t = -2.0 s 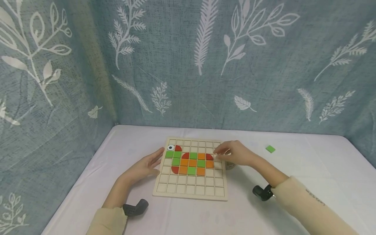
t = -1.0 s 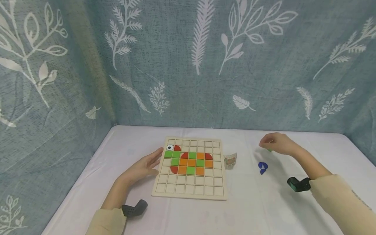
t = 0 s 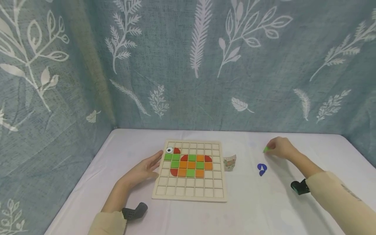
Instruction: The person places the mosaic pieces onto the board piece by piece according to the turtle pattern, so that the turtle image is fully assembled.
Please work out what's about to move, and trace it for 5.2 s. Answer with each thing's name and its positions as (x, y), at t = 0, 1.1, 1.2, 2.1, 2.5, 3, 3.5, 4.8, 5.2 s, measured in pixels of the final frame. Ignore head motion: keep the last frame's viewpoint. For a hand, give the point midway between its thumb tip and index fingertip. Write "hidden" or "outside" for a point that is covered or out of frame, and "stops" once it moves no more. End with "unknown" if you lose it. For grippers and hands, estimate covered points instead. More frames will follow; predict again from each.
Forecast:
green square tile: (267, 149) (272, 159) (268, 160) (222, 162) (210, 170) (208, 173) stops
right hand: (258, 150) (262, 161) (258, 161) (212, 162) (201, 170) (199, 172) (198, 173) (232, 158) (252, 163)

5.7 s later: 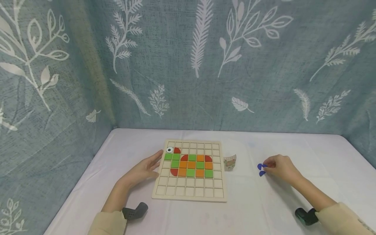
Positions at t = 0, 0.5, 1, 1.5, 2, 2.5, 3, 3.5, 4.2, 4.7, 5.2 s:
blue semicircle tile: (265, 166) (266, 167) (265, 171) (254, 167) (237, 156) (221, 156) (216, 163) stops
right hand: (255, 166) (257, 168) (257, 171) (245, 168) (229, 156) (213, 157) (208, 163) (208, 165) (209, 160) (226, 157) (244, 164)

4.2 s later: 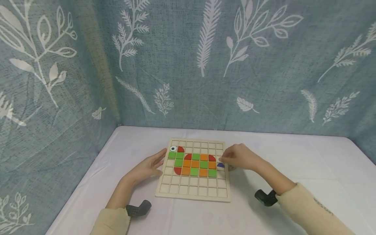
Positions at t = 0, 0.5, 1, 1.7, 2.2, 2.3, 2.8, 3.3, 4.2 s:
blue semicircle tile: (267, 174) (267, 174) (267, 174) (267, 175) (267, 175) (267, 175) (264, 174) (246, 174) (187, 180)
right hand: (213, 159) (230, 157) (248, 165) (254, 174) (253, 174) (254, 174) (252, 173) (236, 173) (178, 179)

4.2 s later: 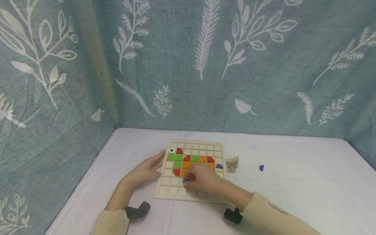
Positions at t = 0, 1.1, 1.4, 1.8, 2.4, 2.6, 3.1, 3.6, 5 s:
right hand: (177, 180) (174, 186) (180, 182) (195, 185) (224, 182) (231, 182) (251, 172) (256, 166) (247, 165)

